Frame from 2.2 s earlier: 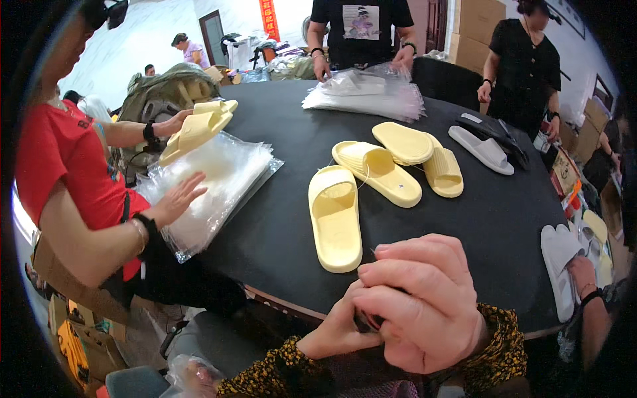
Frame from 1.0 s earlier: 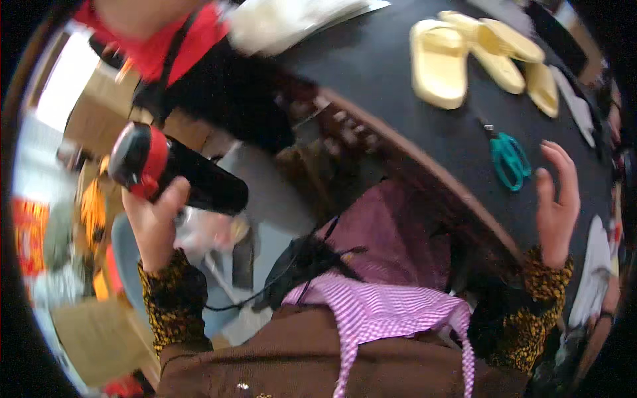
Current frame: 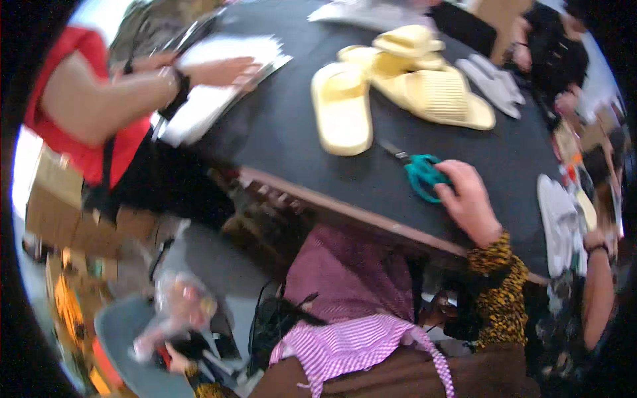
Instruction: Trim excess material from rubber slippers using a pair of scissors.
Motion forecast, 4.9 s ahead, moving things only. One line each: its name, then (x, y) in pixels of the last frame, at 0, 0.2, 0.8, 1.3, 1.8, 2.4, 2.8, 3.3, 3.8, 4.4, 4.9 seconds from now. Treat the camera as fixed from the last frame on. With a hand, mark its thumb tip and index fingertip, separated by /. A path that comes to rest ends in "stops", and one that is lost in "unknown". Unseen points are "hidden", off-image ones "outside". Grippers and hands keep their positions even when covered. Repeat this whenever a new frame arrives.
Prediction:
left hand: (162, 343)/(157, 351) (153, 303)/(146, 305) (161, 273)/(161, 265) (280, 136)/(283, 121) (289, 136)/(289, 124) (297, 138)/(300, 123) (294, 142)/(301, 129) (332, 158)/(339, 149) (360, 161)/(367, 155) (305, 154)/(310, 145) (271, 153)/(277, 135)
right hand: (432, 187)/(432, 168) (427, 193)/(428, 174) (419, 194)/(428, 182) (413, 206)/(425, 194) (441, 180)/(442, 175) (444, 189)/(446, 182) (460, 219)/(469, 204) (452, 222)/(462, 206) (453, 220)/(464, 204) (455, 224)/(464, 206) (463, 221)/(470, 205)

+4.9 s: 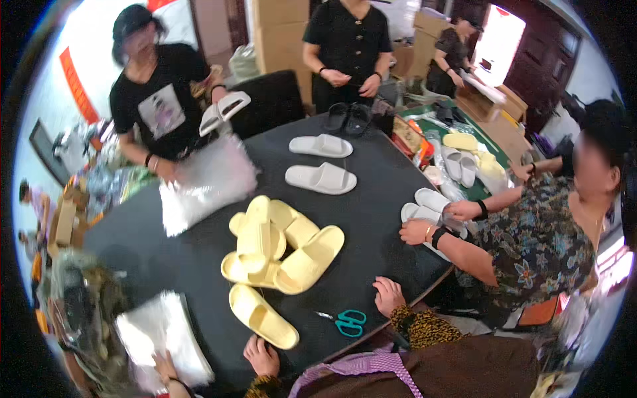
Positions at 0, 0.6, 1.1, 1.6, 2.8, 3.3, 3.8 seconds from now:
left hand: (269, 349)/(262, 340) (271, 355)/(262, 342) (261, 353)/(257, 348) (251, 358)/(251, 354) outside outside (209, 374)/(209, 369)
right hand: (379, 294)/(376, 284) (381, 293)/(378, 283) (382, 291)/(378, 278) (389, 303)/(382, 286) (471, 355)/(460, 365) (524, 353)/(510, 369) (424, 229)/(423, 229)

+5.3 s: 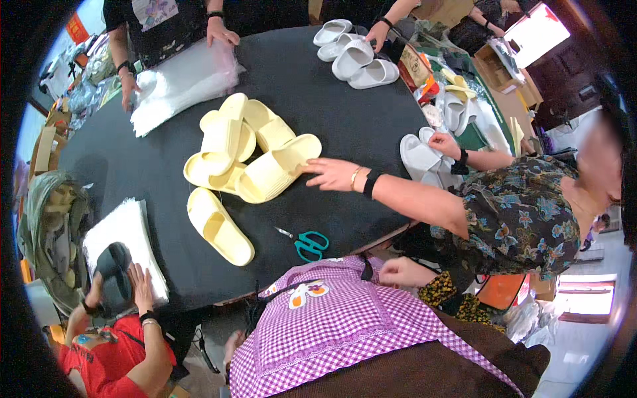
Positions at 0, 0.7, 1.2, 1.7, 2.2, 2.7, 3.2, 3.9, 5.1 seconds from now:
teal-handled scissors: (306, 243) (306, 243) (306, 243) (306, 243) (306, 243) (308, 227) (321, 222) (322, 217) (300, 184)
yellow rubber slipper: (220, 226) (220, 226) (220, 226) (220, 226) (220, 226) (220, 226) (220, 226) (220, 226) (222, 210)
left hand: (218, 322)/(227, 319) (105, 279)/(112, 261) (118, 265)/(109, 257) (176, 240)/(176, 224) (239, 278)/(242, 288) (239, 272)/(239, 275) (241, 270)/(239, 272) (242, 195)/(231, 187) (228, 210)/(230, 207)
right hand: (384, 280)/(384, 281) (390, 298)/(386, 295) (392, 302)/(388, 302) (395, 256)/(390, 257) (324, 227)/(319, 211) (318, 237)/(311, 215) (328, 233)/(321, 212) (329, 229)/(324, 208) (301, 201)/(298, 180)

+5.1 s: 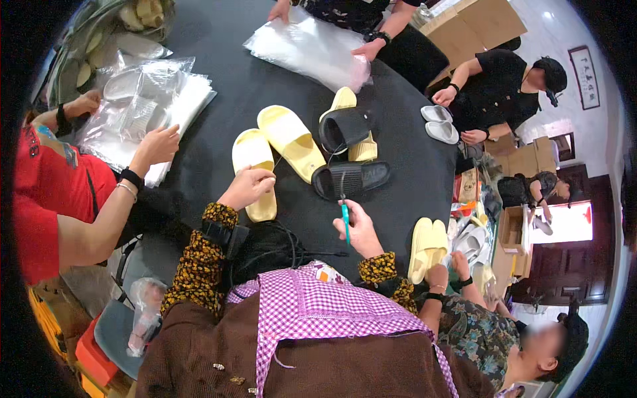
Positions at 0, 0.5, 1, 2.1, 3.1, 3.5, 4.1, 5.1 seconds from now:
teal-handled scissors: (344, 209) (342, 213) (359, 208) (356, 216) (392, 208) (388, 212) (376, 217) (362, 190)
yellow rubber slipper: (255, 171) (260, 161) (261, 160) (269, 175) stops
left hand: (272, 179)/(272, 177) (292, 192)/(296, 184) (287, 207)/(290, 203) (276, 196)/(280, 194) (184, 217)/(181, 210) (341, 271)/(350, 263) (403, 330)/(402, 321) (435, 302)/(435, 296)
right hand: (334, 222)/(341, 204) (314, 230)/(316, 201) (310, 229)/(298, 208) (310, 227)/(303, 211) (332, 199)/(331, 186) (328, 182)/(326, 179) (331, 184)/(336, 185) (314, 173)/(315, 168)

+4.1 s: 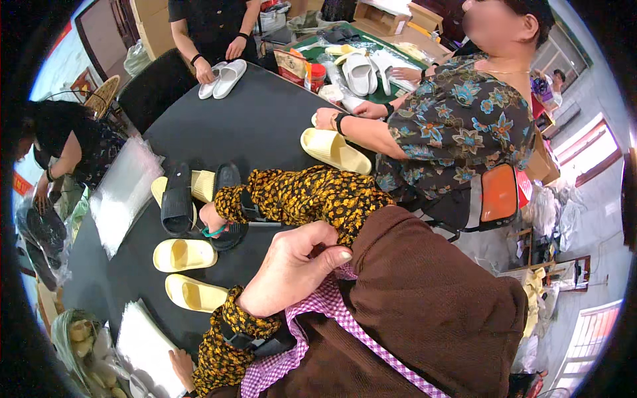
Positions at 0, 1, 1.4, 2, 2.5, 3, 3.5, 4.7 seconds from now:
teal-handled scissors: (211, 232) (204, 240) (208, 240) (189, 199) (196, 193) (200, 219) (186, 228) (158, 249)
left hand: (345, 252)/(331, 249) (351, 175)/(345, 171) (305, 172)/(300, 173) (337, 209)/(324, 218) (316, 208)/(313, 214) (188, 221)/(204, 210) (176, 219)/(187, 213) (144, 246)/(149, 248)
right hand: (216, 232)/(219, 228) (207, 243)/(204, 239) (212, 246)/(211, 241) (183, 206)/(182, 202) (193, 202)/(190, 196) (199, 225)/(191, 212) (200, 241)/(179, 221) (202, 356)/(197, 350)

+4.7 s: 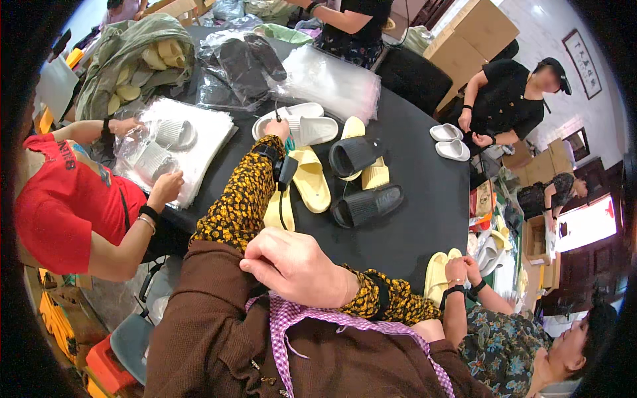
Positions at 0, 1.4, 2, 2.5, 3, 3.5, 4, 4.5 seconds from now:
teal-handled scissors: (286, 137) (278, 126) (295, 115) (311, 150) (331, 172) (358, 215) (351, 235) (373, 222)
pair of light gray slippers: (299, 125) (299, 125) (299, 125) (299, 125) (299, 125) (299, 125) (294, 123) (326, 143)
left hand: (284, 121)/(283, 126) (272, 116)/(276, 121) (281, 100)/(290, 106) (307, 135)/(310, 142) (331, 160)/(334, 164) (352, 188)/(355, 184) (267, 133)/(269, 120) (335, 164)/(329, 166)
right hand: (247, 264)/(254, 257) (257, 231)/(263, 230) (274, 217)/(280, 214) (260, 231)/(266, 221) (317, 207)/(319, 200) (346, 223)/(360, 201) (346, 242)/(349, 227) (366, 227)/(368, 214)

